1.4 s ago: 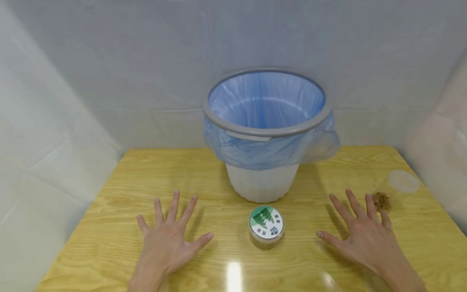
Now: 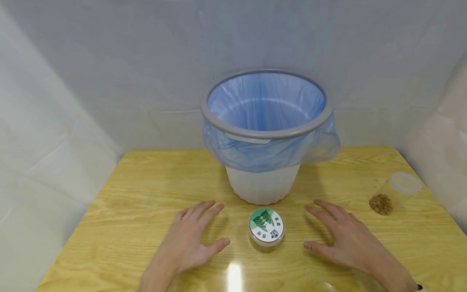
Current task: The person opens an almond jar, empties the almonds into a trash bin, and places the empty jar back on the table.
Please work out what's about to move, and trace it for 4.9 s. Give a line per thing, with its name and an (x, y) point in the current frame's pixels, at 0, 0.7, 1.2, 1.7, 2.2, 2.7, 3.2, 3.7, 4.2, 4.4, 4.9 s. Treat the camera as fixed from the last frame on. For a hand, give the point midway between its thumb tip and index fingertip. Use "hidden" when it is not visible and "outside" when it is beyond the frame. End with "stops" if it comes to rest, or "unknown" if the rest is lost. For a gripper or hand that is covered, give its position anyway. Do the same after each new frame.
clear plastic almond jar: (266, 240) (266, 240) (266, 240) (266, 240) (268, 239) (269, 235) (274, 231) (280, 228) (283, 232) (283, 233) (280, 234)
jar lid with green and white label: (266, 225) (266, 225) (266, 225) (266, 225) (268, 225) (267, 220) (268, 215) (270, 218) (267, 228) (265, 231) (261, 232)
left hand: (220, 219) (243, 223) (256, 224) (261, 228) (266, 229) (266, 225) (267, 220) (270, 222) (267, 227) (264, 231) (260, 231)
right hand: (296, 222) (287, 227) (281, 228) (279, 230) (279, 230) (277, 226) (276, 222) (275, 222) (273, 229) (272, 231) (267, 230)

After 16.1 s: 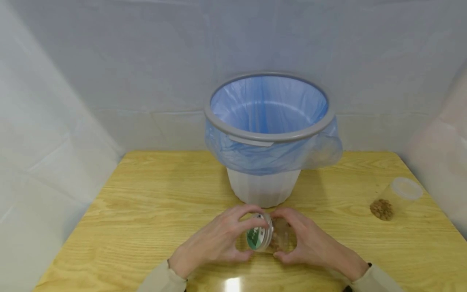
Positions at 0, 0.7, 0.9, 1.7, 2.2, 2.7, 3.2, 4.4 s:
left hand: (254, 236) (254, 235) (254, 234) (254, 231) (255, 230) (255, 228) stops

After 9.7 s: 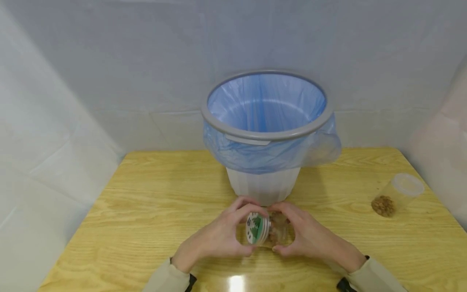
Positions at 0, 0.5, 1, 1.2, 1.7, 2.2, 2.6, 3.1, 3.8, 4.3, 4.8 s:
left hand: (254, 229) (253, 226) (254, 225) (254, 225) (255, 223) (254, 220) (253, 219) (253, 229) (253, 227) (251, 225) (250, 222)

